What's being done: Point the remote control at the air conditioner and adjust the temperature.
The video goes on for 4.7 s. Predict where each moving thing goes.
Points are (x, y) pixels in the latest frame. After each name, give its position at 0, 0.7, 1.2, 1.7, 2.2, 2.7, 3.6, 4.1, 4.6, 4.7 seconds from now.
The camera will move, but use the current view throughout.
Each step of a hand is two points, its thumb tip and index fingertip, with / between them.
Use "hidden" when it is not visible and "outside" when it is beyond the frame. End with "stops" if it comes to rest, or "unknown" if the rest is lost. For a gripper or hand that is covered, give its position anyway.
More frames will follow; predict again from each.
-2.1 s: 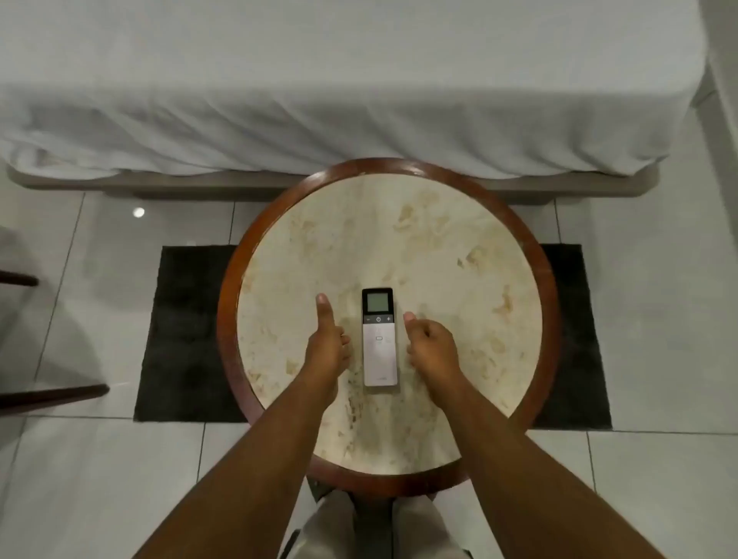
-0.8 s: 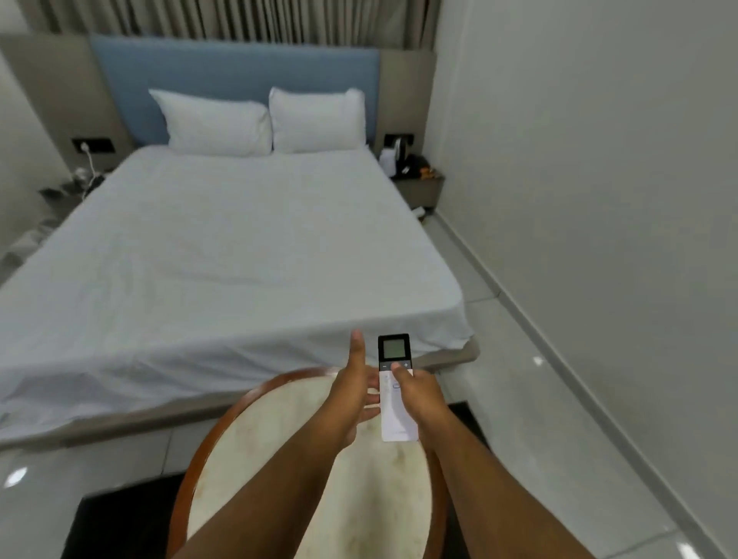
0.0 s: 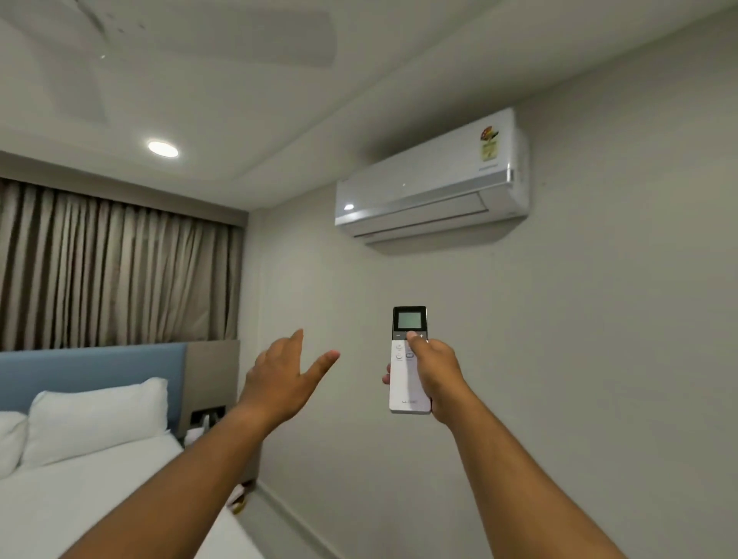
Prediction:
white and black remote control: (409, 360) (457, 296) (456, 272) (461, 272) (465, 274) (449, 279) (440, 284) stops
left hand: (337, 350)/(301, 323) (393, 303)/(355, 246) (390, 291)/(351, 232) (391, 285)/(348, 224) (395, 289)/(348, 226) (381, 291)/(335, 231) (374, 289)/(328, 231) (371, 292)/(326, 234) stops
right hand: (412, 335)/(404, 351) (455, 272)/(449, 291) (451, 256)/(446, 258) (457, 259)/(452, 261) (461, 260)/(454, 266) (444, 265)/(441, 271) (436, 270)/(430, 276) stops

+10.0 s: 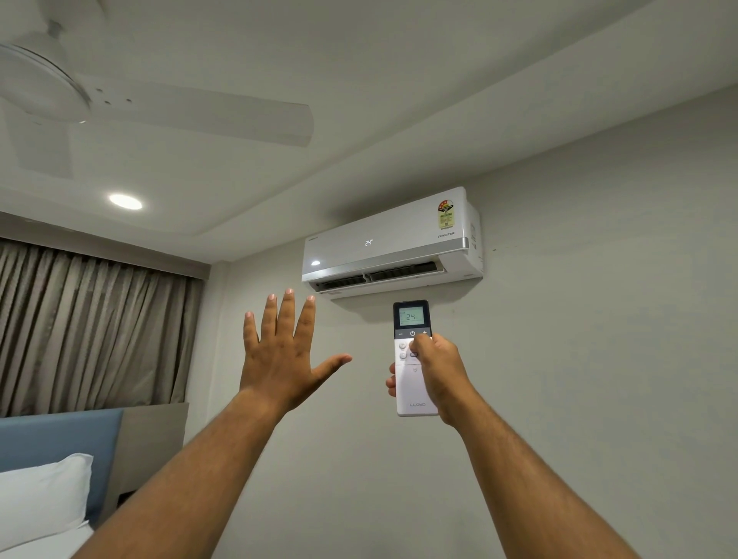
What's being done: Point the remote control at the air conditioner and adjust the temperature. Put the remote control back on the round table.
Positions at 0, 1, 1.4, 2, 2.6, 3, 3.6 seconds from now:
white and black remote control: (414, 357) (395, 371) (291, 425) outside outside hidden hidden
left hand: (344, 354)/(305, 295) (329, 354)/(287, 319) (235, 398)/(236, 411) outside outside unknown
right hand: (413, 342)/(407, 347) (400, 360)/(380, 368) (301, 414)/(284, 425) outside outside unknown

